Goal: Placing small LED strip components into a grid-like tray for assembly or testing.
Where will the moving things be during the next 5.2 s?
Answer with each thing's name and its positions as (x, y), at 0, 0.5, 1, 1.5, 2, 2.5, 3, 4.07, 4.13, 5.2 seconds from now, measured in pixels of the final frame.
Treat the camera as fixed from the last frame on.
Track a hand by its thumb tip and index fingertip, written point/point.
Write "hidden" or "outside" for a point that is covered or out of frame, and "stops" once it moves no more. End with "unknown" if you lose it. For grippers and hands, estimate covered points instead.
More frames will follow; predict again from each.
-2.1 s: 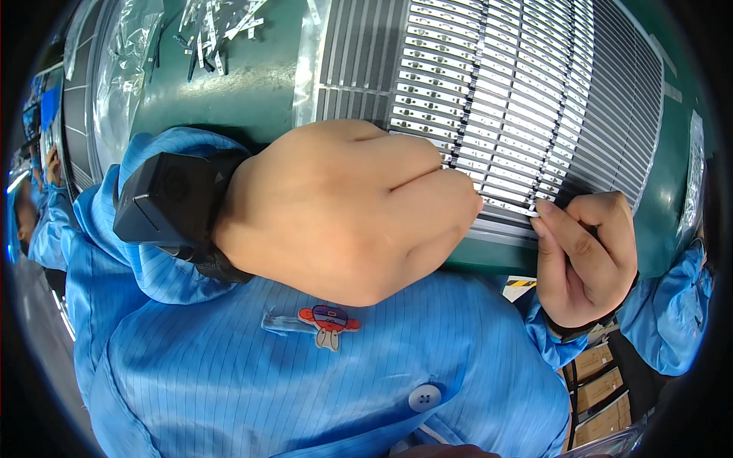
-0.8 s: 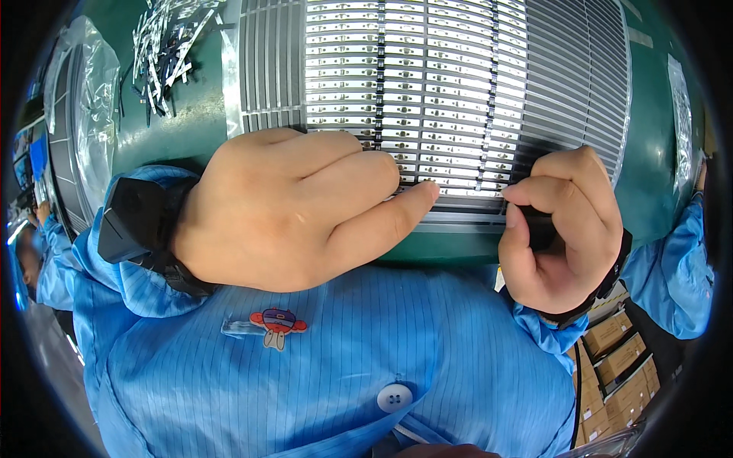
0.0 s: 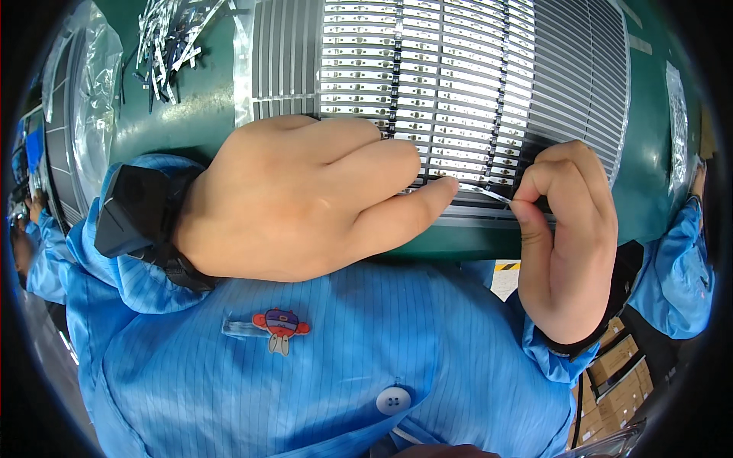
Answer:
white LED strip: (480, 190) (478, 188) (482, 188) (472, 173) hidden hidden hidden hidden hidden hidden
white LED strip: hidden hidden hidden hidden hidden hidden hidden outside outside (177, 9)
left hand: (364, 202)/(436, 181) (367, 211)/(445, 187) (376, 208)/(450, 186) (314, 170)/(333, 155) (188, 32)/(187, 12) (168, 12)/(164, 0) (157, 19)/(150, 1) outside outside (174, 18)/outside
right hand: (530, 198)/(533, 197) (526, 201)/(528, 194) (530, 190)/(538, 190) (528, 186)/(552, 184) (343, 47)/(383, 42) (283, 49)/(308, 47) unknown

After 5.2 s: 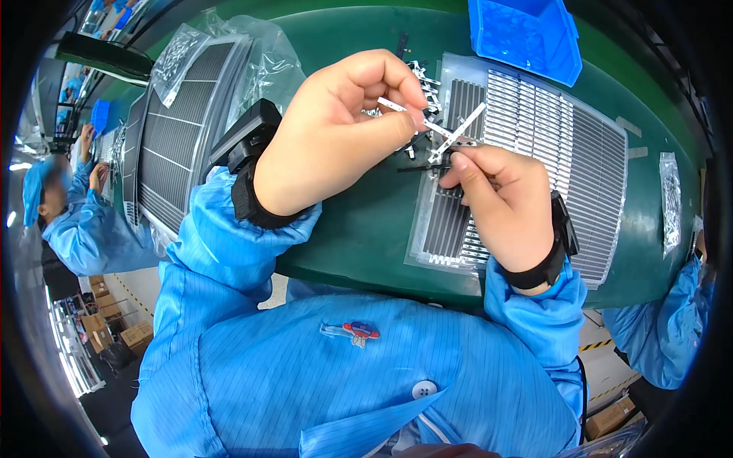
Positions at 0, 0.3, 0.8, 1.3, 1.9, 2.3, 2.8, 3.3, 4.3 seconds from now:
white LED strip: (421, 120) (426, 129) (434, 142) (425, 147) (422, 126) (419, 112) (416, 95) (448, 125) (475, 189)
white LED strip: (457, 132) (466, 145) (481, 148) (467, 159) (473, 152) (479, 147) (509, 137) (443, 157) hidden
left hand: (415, 124)/(419, 106) (422, 133)/(430, 120) (427, 149)/(434, 143) (423, 156)/(442, 158) (411, 199)/(444, 187) (418, 195)/(450, 189) (399, 101)/(412, 86) (440, 134)/(443, 117) (450, 195)/(443, 182)
right hand: (461, 155)/(453, 159) (457, 160)/(459, 150) (499, 144)/(493, 137) (477, 157)/(482, 153) (483, 145)/(480, 146) (490, 141)/(486, 144) (517, 140)/(510, 136) (470, 152)/(478, 136) (471, 185)/(463, 175)

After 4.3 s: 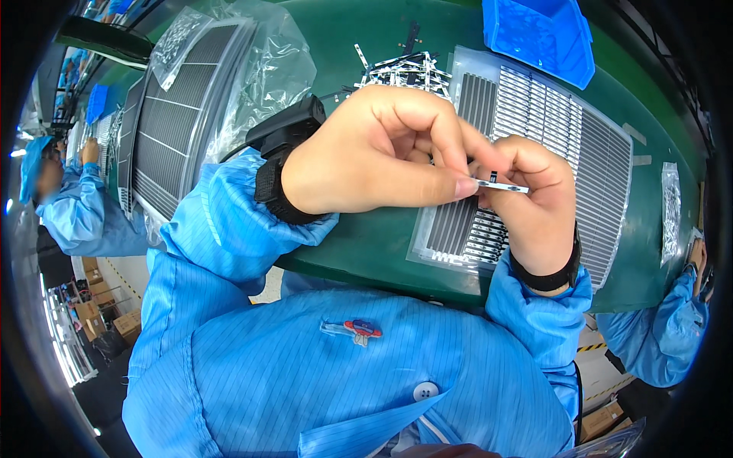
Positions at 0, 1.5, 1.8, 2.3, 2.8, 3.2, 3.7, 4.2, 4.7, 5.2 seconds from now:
white LED strip: (486, 183) (565, 232) (564, 232) (560, 231) (556, 227) (555, 225) (544, 243) (524, 266) stops
left hand: (461, 188)/(455, 174) (510, 20)/(512, 19) (511, 11)/(515, 9) (503, 14)/(507, 9) (505, 17)/(507, 8) (504, 21)/(500, 8) (540, 101)/(556, 92) (473, 274)/(489, 263) (471, 271)/(479, 267) (469, 273)/(482, 265)
right hand: (480, 179)/(473, 169) (576, 247)/(585, 246) (571, 247)/(582, 245) (569, 247)/(578, 246) (569, 243)/(576, 241) (567, 242)/(575, 239) (562, 257)/(567, 252) (547, 277)/(550, 266) stops

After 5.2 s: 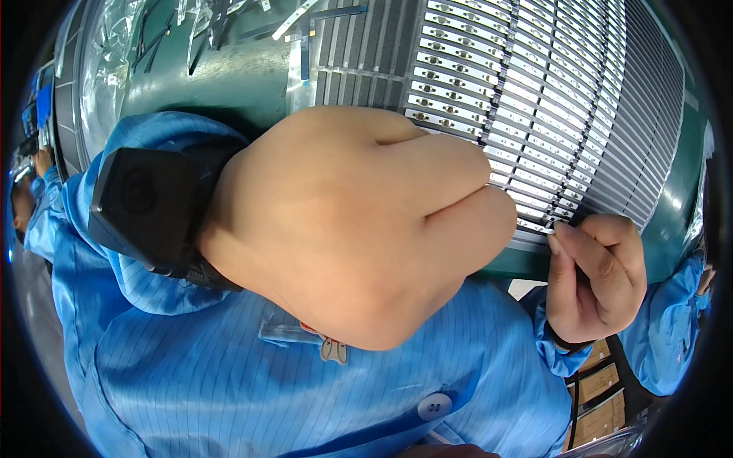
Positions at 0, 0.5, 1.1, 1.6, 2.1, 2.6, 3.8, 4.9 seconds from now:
left hand: (425, 219)/(442, 217) (425, 223)/(472, 216) (402, 239)/(459, 228) (405, 244)/(454, 213) (403, 232)/(455, 200) (416, 224)/(462, 207) (426, 229)/(480, 219) (444, 218)/(466, 200)
right hand: (552, 236)/(563, 225) (550, 232)/(562, 226) (550, 238)/(560, 230) (556, 254)/(565, 249) (558, 243)/(568, 237) (563, 241)/(570, 234) (554, 244)/(563, 234) (552, 239)/(563, 230)

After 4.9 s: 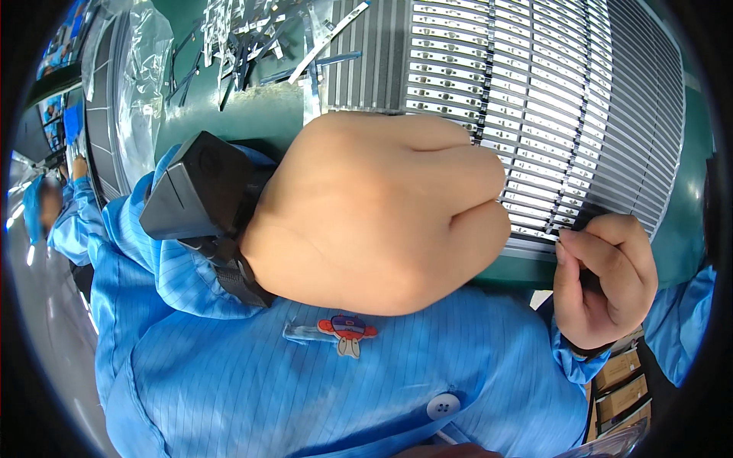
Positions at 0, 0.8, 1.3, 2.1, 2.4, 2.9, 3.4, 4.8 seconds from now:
white LED strip: (527, 231) (530, 232) (529, 232) (529, 223) (522, 221) (538, 218) hidden hidden
white LED strip: (328, 39) (328, 39) (328, 39) (328, 39) (328, 39) (343, 49) (359, 61) (477, 154)
left hand: (453, 231)/(468, 212) (462, 235)/(476, 210) (466, 228)/(507, 221) (458, 227)/(527, 223) (448, 231)/(531, 225) (379, 112)/(383, 90) (333, 70)/(316, 56) (407, 173)/(436, 143)
right hand: (562, 247)/(569, 237) (561, 246)/(567, 237) (558, 246)/(563, 236) (614, 234)/(605, 213) (603, 223)/(603, 210) (603, 226)/(601, 217) (447, 95)/(438, 58) (504, 185)/(528, 182)

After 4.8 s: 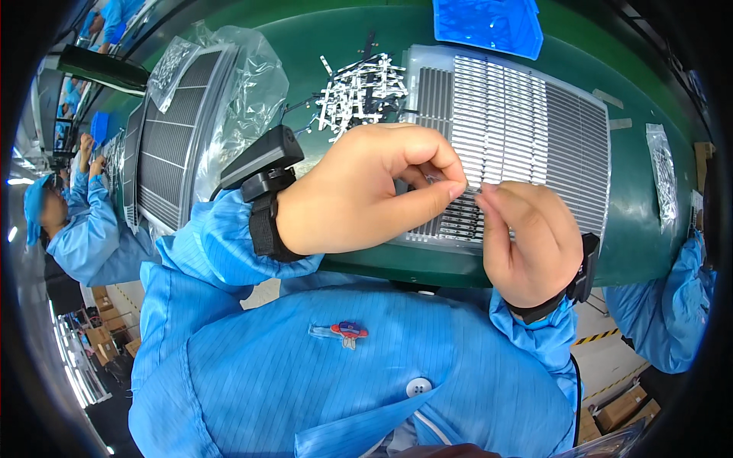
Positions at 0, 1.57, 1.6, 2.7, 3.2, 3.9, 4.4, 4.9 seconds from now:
white LED strip: (472, 188) (535, 221) (535, 222) (514, 236) (509, 254) (518, 256) (518, 256) (512, 256)
left hand: (445, 193)/(456, 181) outside outside (481, 223)/(497, 212) (443, 266)/(472, 253) (450, 262)/(467, 262) (452, 267)/(467, 263) (458, 261)/(463, 250)
right hand: (485, 202)/(493, 186) (549, 235)/(559, 230) (549, 235)/(559, 230) (537, 246)/(545, 236) (529, 270)/(533, 250) (534, 276)/(533, 255) (532, 271)/(531, 253) (532, 269)/(532, 251)

